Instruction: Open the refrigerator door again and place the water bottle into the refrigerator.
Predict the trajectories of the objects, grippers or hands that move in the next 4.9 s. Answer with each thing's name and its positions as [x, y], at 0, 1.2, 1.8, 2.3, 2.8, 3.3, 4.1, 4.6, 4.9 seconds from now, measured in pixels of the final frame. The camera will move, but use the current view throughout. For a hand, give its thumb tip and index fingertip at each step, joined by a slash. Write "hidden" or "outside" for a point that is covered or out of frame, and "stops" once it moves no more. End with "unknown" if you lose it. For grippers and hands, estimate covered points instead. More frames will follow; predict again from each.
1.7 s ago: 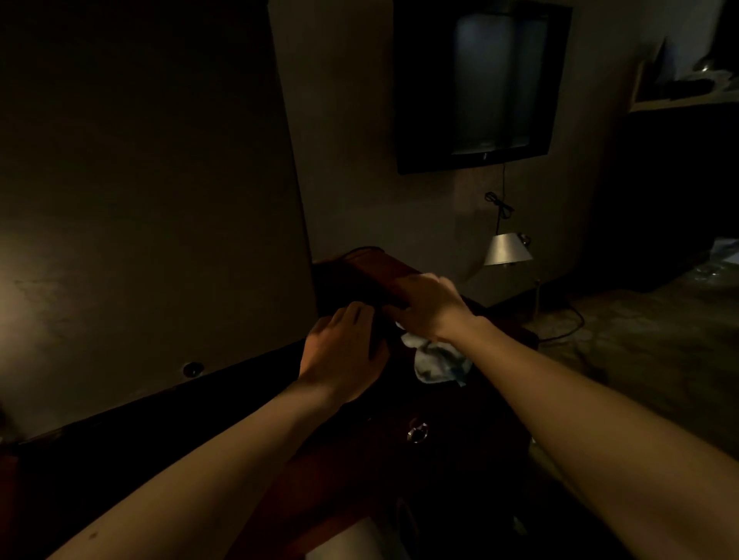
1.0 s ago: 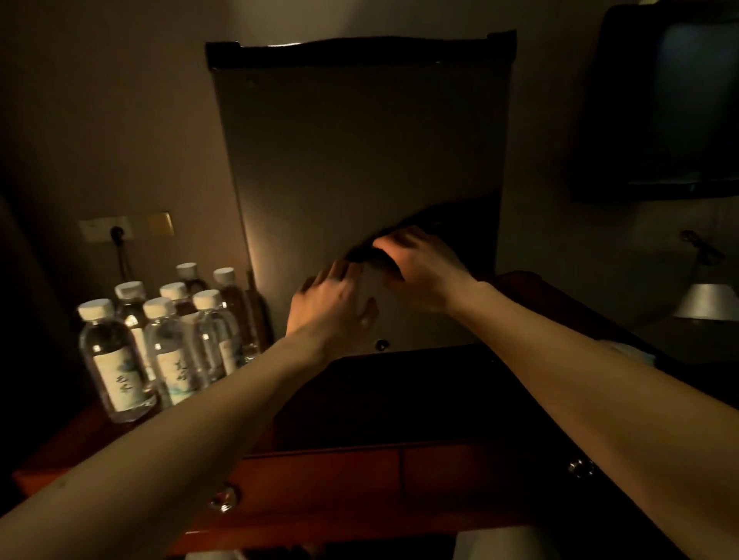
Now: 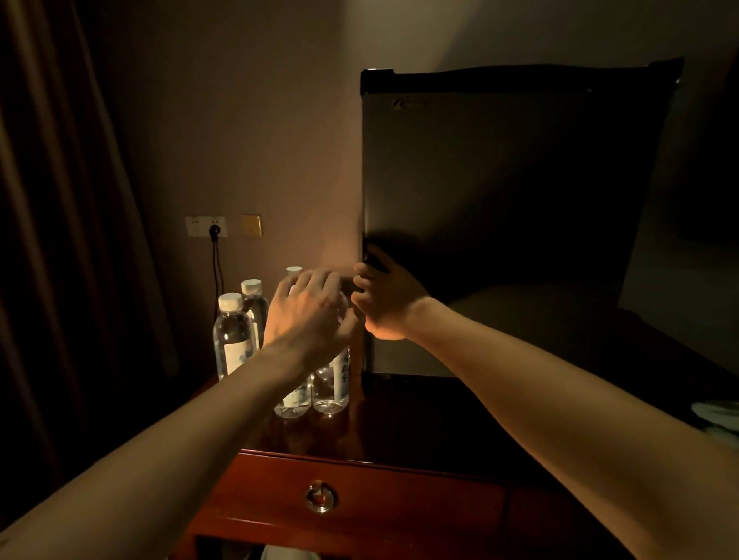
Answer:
mini refrigerator door: [508, 225] hidden [496, 234] [550, 255] outside outside outside outside outside
left hand: [351, 308]/[336, 290] [344, 320]/[335, 302] [340, 332]/[345, 300] [410, 334]/[448, 294] outside outside outside outside outside

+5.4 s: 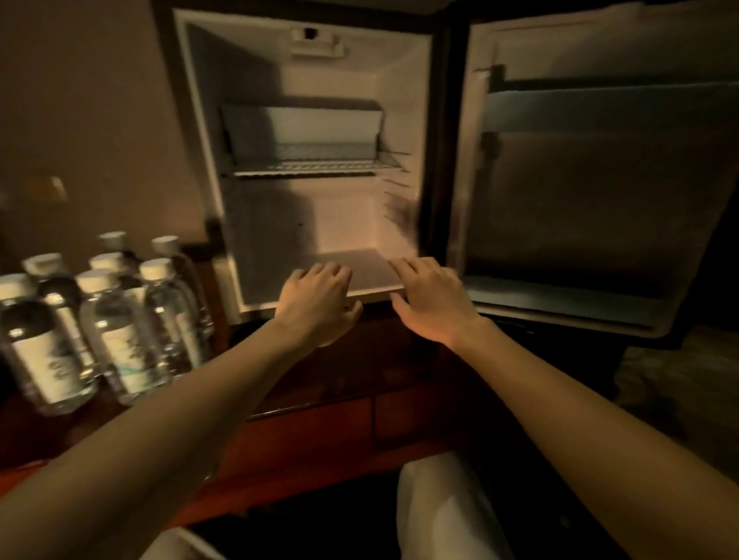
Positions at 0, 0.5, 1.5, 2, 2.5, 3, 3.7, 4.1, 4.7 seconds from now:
water bottle with white calligraphy label: [176, 323] [176, 323] [187, 322] [291, 268] [311, 251] [289, 245] [281, 243] [276, 239] [266, 219]
water bottle with white calligraphy label: [185, 283] [185, 283] [185, 283] [185, 283] [185, 283] [168, 279] [187, 287] [221, 268] [253, 252]
left hand: [364, 297]/[351, 273] [165, 319]/[148, 289] [174, 337]/[146, 311] [292, 301]/[272, 278] [274, 291]/[237, 256] [202, 292]/[136, 242] [204, 290]/[162, 262] [242, 267]/[200, 235] [274, 255]/[236, 229]
right hand: [393, 292]/[390, 256] [206, 308]/[206, 269] [175, 329]/[189, 283] [275, 271]/[293, 227] [295, 253]/[312, 221] [276, 246]/[290, 216] [271, 256]/[283, 217] [268, 260]/[281, 241] [267, 247]/[272, 232]

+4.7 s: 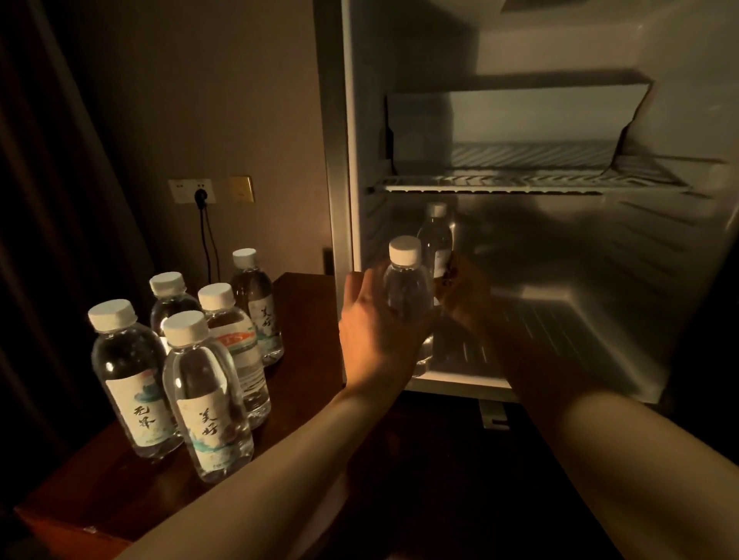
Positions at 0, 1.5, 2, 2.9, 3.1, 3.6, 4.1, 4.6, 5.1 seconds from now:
water bottle with white calligraphy label: [435, 248] [433, 208] stops
water bottle with white calligraphy label: [408, 306] [429, 274] [430, 266] stops
water bottle with white calligraphy label: [136, 381] [136, 381] [136, 381] [136, 381] [136, 381] [136, 381] [124, 387] [172, 383] [372, 323]
water bottle with white calligraphy label: [207, 398] [207, 398] [207, 398] [207, 398] [207, 398] [207, 398] [202, 406] [315, 390] [485, 376]
left hand: [437, 311]/[394, 265] [454, 279]/[422, 230] [467, 304]/[425, 258] [262, 410]/[232, 385] [156, 422]/[130, 401] [116, 413]/[42, 341] [168, 383]/[104, 343] [213, 372]/[158, 324] [402, 338]/[363, 265]
right hand: [429, 282]/[440, 262] [487, 303]/[496, 275] [476, 311]/[489, 279] [349, 395]/[375, 336] [238, 433]/[269, 362] [159, 414]/[218, 339] [164, 410]/[212, 341] [283, 387]/[325, 330] [450, 365]/[499, 307]

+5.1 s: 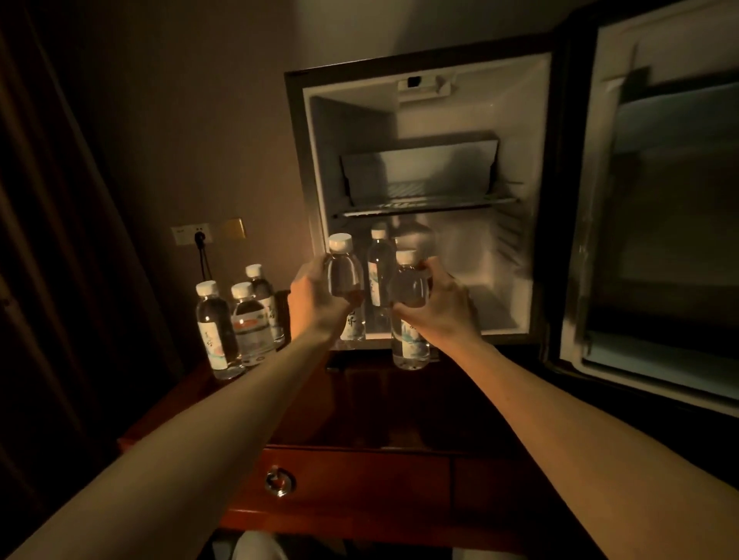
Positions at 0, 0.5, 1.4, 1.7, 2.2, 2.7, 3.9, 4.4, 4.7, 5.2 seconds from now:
water bottle with white calligraphy label: [344, 289] [374, 285] [373, 276] stops
water bottle with white calligraphy label: [409, 309] [436, 296] [426, 274] [428, 264] [423, 251] [410, 251] stops
left hand: [362, 295]/[336, 257] [390, 286]/[369, 258] [412, 283]/[398, 251] [438, 299]/[432, 265] [444, 297]/[435, 275] [438, 295]/[428, 275] [264, 333]/[249, 318] [218, 348]/[183, 322] [237, 343]/[203, 316] [248, 332]/[217, 314]
right hand: [389, 306]/[412, 271] [416, 287]/[440, 258] [408, 271]/[431, 244] [428, 263]/[437, 239] [415, 259]/[427, 235] [412, 271]/[422, 247] [280, 330]/[296, 288] [234, 330]/[261, 297] [228, 339]/[253, 299] [239, 334]/[260, 297]

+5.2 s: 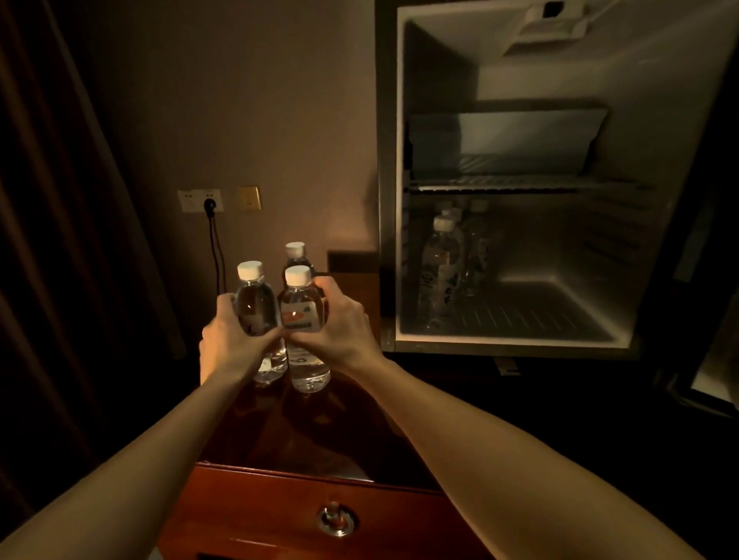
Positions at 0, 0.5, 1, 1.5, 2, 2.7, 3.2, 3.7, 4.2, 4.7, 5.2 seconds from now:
water bottle with red-striped label: [304, 329] [350, 333] [466, 294] [526, 282] [502, 263] [492, 222] stops
water bottle with white calligraphy label: [259, 323] [301, 335] [404, 313] [481, 304] [489, 301] [495, 299] [509, 286] [496, 271] stops
left hand: [285, 328]/[248, 303] [329, 341]/[294, 309] [429, 326]/[396, 282] [509, 313]/[463, 262] [514, 313]/[474, 269] [520, 309]/[477, 263] [536, 294]/[492, 248] [523, 284]/[481, 247] [524, 291]/[487, 232] [436, 326]/[409, 307] [340, 342]/[308, 310]
right hand: [280, 332]/[306, 286] [327, 333]/[347, 287] [446, 286]/[472, 245] [505, 278]/[527, 240] [481, 267]/[503, 228] [488, 269]/[514, 239] [532, 274]/[543, 258] [522, 279]/[534, 265] [529, 278]/[537, 264] [444, 311]/[447, 281] [347, 314]/[350, 278]

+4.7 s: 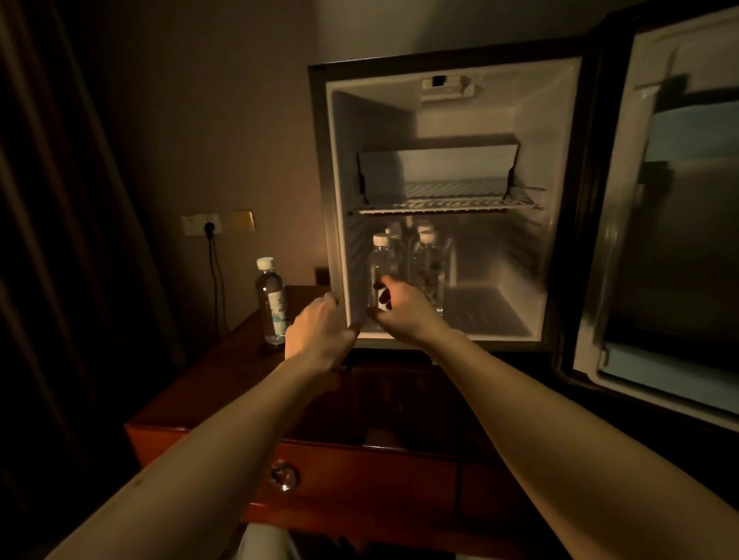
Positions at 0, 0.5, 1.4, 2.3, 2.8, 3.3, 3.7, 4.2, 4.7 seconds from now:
water bottle with white calligraphy label: [271, 303] [271, 303] [265, 301] [336, 305] [468, 287] [466, 271] [457, 259] [451, 257] [451, 257]
left hand: [359, 321]/[340, 307] [284, 335]/[261, 312] [252, 325]/[227, 299] [339, 317]/[321, 299] [466, 324]/[448, 290] [480, 323]/[461, 301] [481, 319]/[468, 299] [473, 319]/[462, 300] [473, 320]/[461, 293]
right hand: [365, 309]/[371, 286] [292, 314]/[297, 285] [249, 308]/[275, 283] [321, 308]/[337, 276] [446, 283]/[473, 251] [450, 276]/[469, 254] [446, 270]/[463, 244] [437, 273]/[459, 253] [458, 300]/[465, 281]

